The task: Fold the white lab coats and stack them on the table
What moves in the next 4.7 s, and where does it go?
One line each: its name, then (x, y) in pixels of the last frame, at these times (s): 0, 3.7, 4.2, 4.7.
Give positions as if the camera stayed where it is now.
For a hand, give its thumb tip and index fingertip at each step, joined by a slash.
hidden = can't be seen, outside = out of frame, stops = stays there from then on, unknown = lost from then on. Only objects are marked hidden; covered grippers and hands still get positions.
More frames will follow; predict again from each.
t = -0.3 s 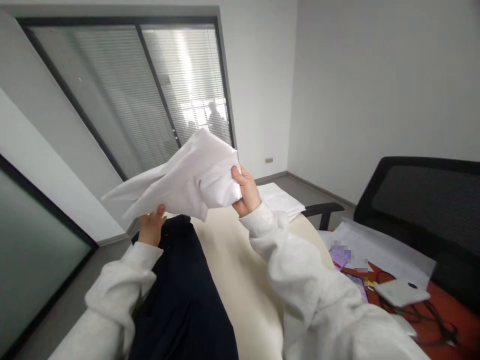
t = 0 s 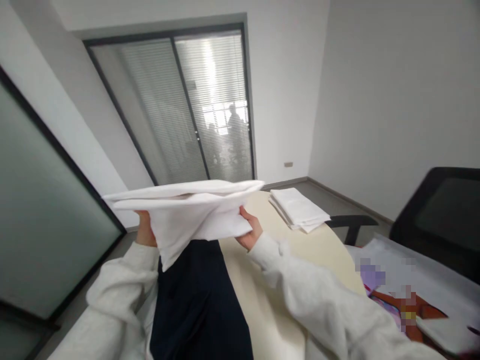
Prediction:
white lab coat: (193, 210) (195, 294) stops
white lab coat: (299, 205) (288, 191) (247, 180) (210, 219)
left hand: (146, 203)/(172, 195) (205, 222)/(208, 221) (220, 208)/(224, 201) (183, 197)/(182, 204)
right hand: (238, 205)/(231, 204) (295, 197)/(299, 197) (281, 167)/(274, 164) (247, 201)/(253, 191)

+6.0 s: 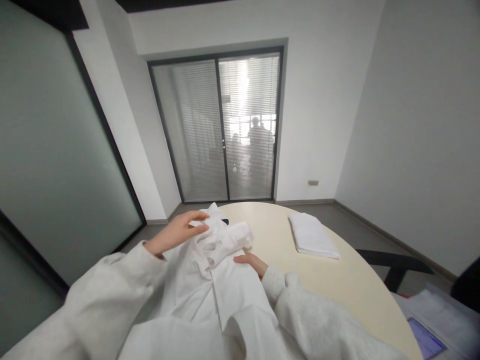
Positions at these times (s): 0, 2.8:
white lab coat: (214, 285) (148, 275)
white lab coat: (313, 236) (210, 272)
left hand: (208, 234)/(210, 227) (207, 230)/(217, 241)

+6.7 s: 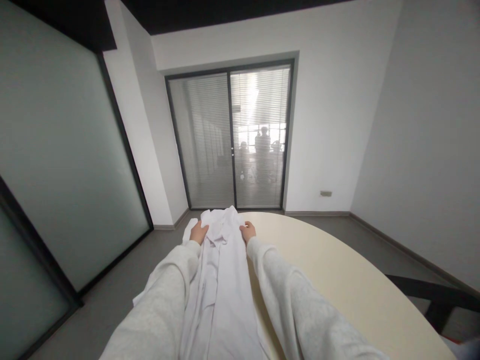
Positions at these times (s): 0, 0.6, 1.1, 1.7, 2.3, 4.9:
white lab coat: (223, 285) (247, 286) (277, 295) (278, 302) (279, 306) (276, 306)
left hand: (207, 226)/(206, 223) (240, 213)/(241, 205) (262, 240)/(255, 236) (266, 256)/(263, 241) (271, 256)/(275, 264) (263, 239)/(253, 230)

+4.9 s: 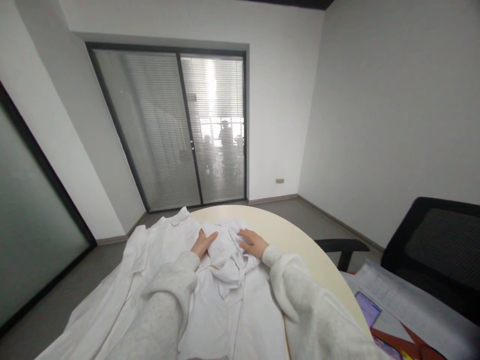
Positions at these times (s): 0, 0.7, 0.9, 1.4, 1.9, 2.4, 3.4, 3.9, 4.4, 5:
white lab coat: (234, 295) (241, 288) (242, 289) (239, 288) (237, 290) (245, 301) (239, 293) (244, 284) (242, 281) (242, 277)
left hand: (220, 233)/(211, 226) (223, 259)/(229, 243) (218, 265)/(226, 248) (222, 275)/(218, 280) (231, 260)/(229, 247) (226, 266)/(225, 253) (241, 257)/(231, 267) (235, 238)/(230, 237) (240, 238)/(241, 238) (237, 236)/(241, 233)
right hand: (241, 245)/(238, 235) (253, 233)/(254, 228) (258, 229)/(260, 231) (240, 247)/(247, 235) (238, 271)/(245, 249) (252, 293)/(244, 265) (244, 253)/(239, 241) (257, 254)/(245, 246) (245, 227)/(246, 225) (248, 220)/(248, 220)

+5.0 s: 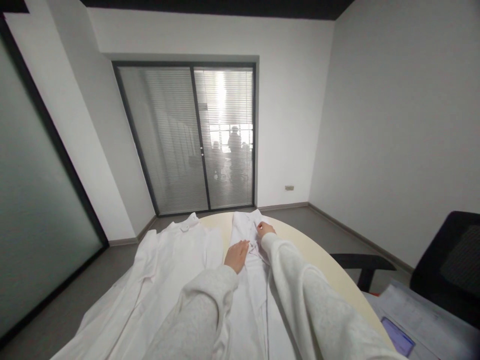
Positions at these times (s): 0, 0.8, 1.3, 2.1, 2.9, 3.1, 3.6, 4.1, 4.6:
white lab coat: (251, 290) (257, 289) (258, 281) (258, 285) (258, 286) (258, 287) (255, 274) (253, 277) (255, 278)
left hand: (247, 246)/(251, 242) (259, 246)/(255, 233) (256, 240)/(263, 242) (269, 254)/(271, 254) (257, 244)/(258, 250) (251, 238)/(253, 242) (250, 226)/(246, 224) (255, 234)/(256, 226) (252, 217)/(251, 216)
right hand: (257, 229)/(257, 229) (259, 221)/(258, 218) (254, 224)/(255, 228) (254, 223)/(253, 221) (257, 246)/(259, 242) (257, 252)/(258, 243) (260, 248)/(250, 244) (259, 253)/(246, 246) (262, 243)/(256, 239)

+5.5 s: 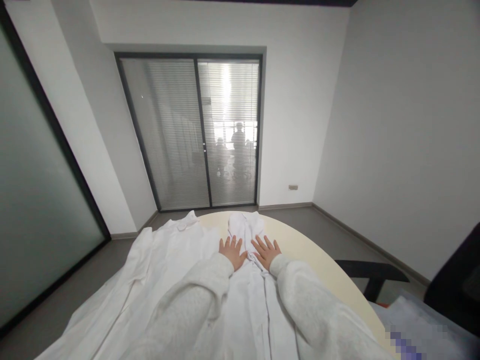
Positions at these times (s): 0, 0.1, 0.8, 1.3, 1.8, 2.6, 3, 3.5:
white lab coat: (250, 295) (249, 293) (250, 312) (256, 306) (262, 300) (257, 274) (261, 283) (277, 306)
left hand: (247, 251)/(241, 239) (247, 252)/(241, 239) (253, 267)/(243, 254) unknown
right hand: (253, 253)/(251, 241) (253, 254)/(252, 241) (254, 264)/(256, 247) unknown

